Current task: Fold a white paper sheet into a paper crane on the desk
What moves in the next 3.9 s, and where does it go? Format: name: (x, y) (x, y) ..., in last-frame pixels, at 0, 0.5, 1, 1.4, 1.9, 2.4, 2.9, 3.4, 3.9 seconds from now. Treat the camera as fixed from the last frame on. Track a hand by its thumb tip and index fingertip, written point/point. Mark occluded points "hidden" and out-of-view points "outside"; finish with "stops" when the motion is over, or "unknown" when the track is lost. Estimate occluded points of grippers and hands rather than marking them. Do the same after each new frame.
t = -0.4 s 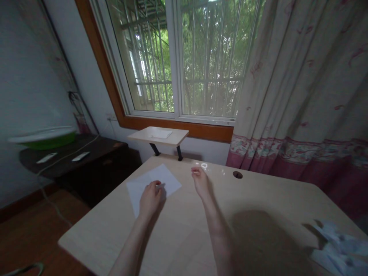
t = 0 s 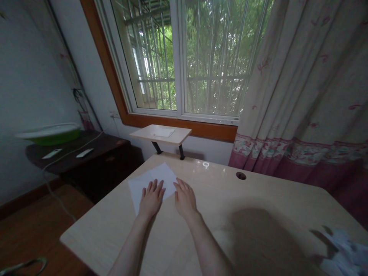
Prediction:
white square paper sheet: (152, 184) (164, 187) (181, 193) (199, 202) (215, 217) (223, 231) (226, 244) stops
left hand: (163, 189)/(162, 181) (171, 195)/(172, 185) (187, 203)/(189, 192) (200, 216)/(206, 205) (207, 238)/(213, 220) (214, 263)/(221, 240) outside/(221, 257) outside/(223, 254) outside/(230, 255)
right hand: (175, 192)/(172, 184) (181, 200)/(179, 193) (200, 215)/(193, 205) (222, 229)/(215, 219) (243, 250)/(234, 238) (249, 265)/(241, 247) outside/(241, 257) outside/(243, 262) outside/(232, 270)

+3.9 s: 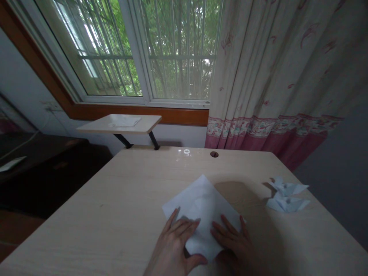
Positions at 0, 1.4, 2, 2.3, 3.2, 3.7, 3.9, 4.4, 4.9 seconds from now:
white square paper sheet: (203, 213) (205, 211) (206, 212) (206, 213) (205, 213) (209, 219) stops
left hand: (204, 267)/(204, 222) (189, 212)/(188, 198) (196, 221)/(202, 210) (197, 224)/(202, 209) (199, 225)/(207, 209) (200, 230)/(205, 220) (203, 226)/(213, 222) (200, 202)/(192, 190) (198, 199)/(194, 200)
right hand: (218, 253)/(208, 232) (226, 207)/(222, 199) (219, 217)/(217, 201) (214, 223)/(210, 205) (211, 227)/(208, 209) (224, 220)/(221, 205) (229, 220)/(221, 205) (218, 222)/(216, 207) (218, 223)/(220, 203)

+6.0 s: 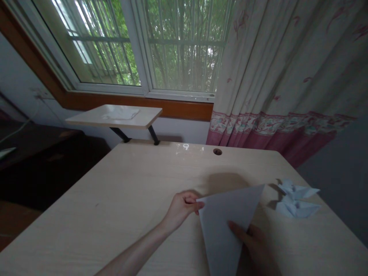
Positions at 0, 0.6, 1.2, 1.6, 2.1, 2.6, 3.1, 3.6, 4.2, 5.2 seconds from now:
white square paper sheet: (225, 221) (226, 221) (217, 220) (215, 221) (215, 222) (215, 222) (215, 221) (215, 225) stops
left hand: (205, 204)/(200, 206) (205, 202)/(201, 206) (199, 201)/(196, 203) (199, 202)/(198, 201) (198, 201)/(195, 197) stops
right hand: (231, 221)/(226, 224) (231, 221)/(225, 225) (234, 215)/(243, 202) (221, 230)/(214, 217) (222, 230)/(213, 216) (220, 232)/(212, 217) (220, 234)/(212, 215) (226, 238)/(217, 217) (238, 231)/(226, 209) (235, 242)/(227, 211)

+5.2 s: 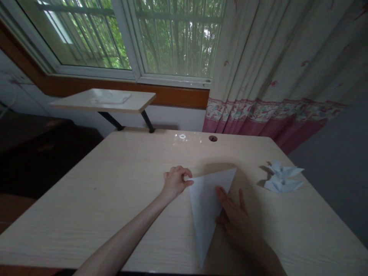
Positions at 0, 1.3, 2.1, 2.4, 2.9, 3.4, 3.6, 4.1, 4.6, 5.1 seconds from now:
white square paper sheet: (209, 202) (209, 192) (209, 192) (209, 193) (207, 193) (208, 190) (208, 192) (207, 190) stops
left hand: (193, 181)/(191, 178) (190, 177)/(190, 175) (190, 177)/(190, 176) (190, 177)/(190, 176) (191, 177)/(190, 175) (197, 183)/(203, 180) (197, 185)/(202, 178) (208, 200)/(205, 182) stops
right hand: (226, 214)/(219, 189) (222, 225)/(207, 199) (224, 246)/(203, 214) (222, 263)/(199, 218) (216, 222)/(206, 204) (212, 217)/(204, 199) (215, 225)/(201, 206) (222, 200)/(219, 204) (219, 203)/(216, 208) (227, 203)/(225, 207)

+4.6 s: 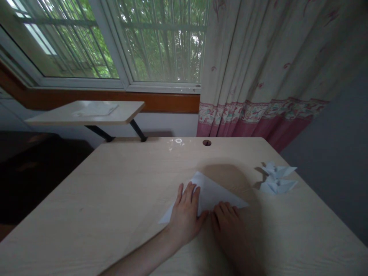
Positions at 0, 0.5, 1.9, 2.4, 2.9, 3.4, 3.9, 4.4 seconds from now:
white square paper sheet: (203, 198) (203, 198) (203, 198) (204, 198) (204, 197) (204, 197) (206, 190) (209, 214)
left hand: (203, 211)/(201, 189) (203, 211)/(200, 189) (201, 209)/(199, 187) (202, 210)/(199, 185) (200, 209)/(198, 184) (192, 193)/(193, 179) (187, 185)/(191, 180) (185, 240)/(204, 240)
right hand: (217, 212)/(214, 218) (225, 211)/(223, 215) (254, 205)/(255, 212) (238, 206)/(233, 195) (223, 205)/(225, 192) (223, 205)/(225, 191) (229, 198)/(234, 183) (233, 212)/(224, 200)

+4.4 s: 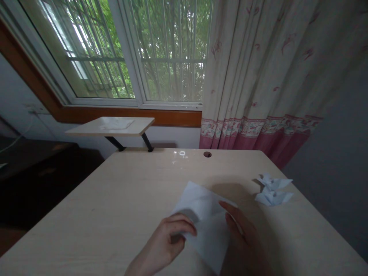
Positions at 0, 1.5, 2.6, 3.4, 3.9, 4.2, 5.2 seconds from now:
white square paper sheet: (206, 220) (198, 219) (199, 223) (199, 215) stops
left hand: (182, 240)/(199, 240) (194, 249)/(202, 230) (190, 265)/(198, 236) (186, 216)/(184, 200) (184, 217)/(189, 204) (187, 219)/(191, 207) (193, 224)/(196, 207)
right hand: (228, 218)/(220, 206) (213, 262)/(208, 229) (220, 256)/(213, 236) (218, 212)/(215, 213) (214, 218)/(213, 201) (210, 224)/(205, 204) (203, 229)/(201, 210)

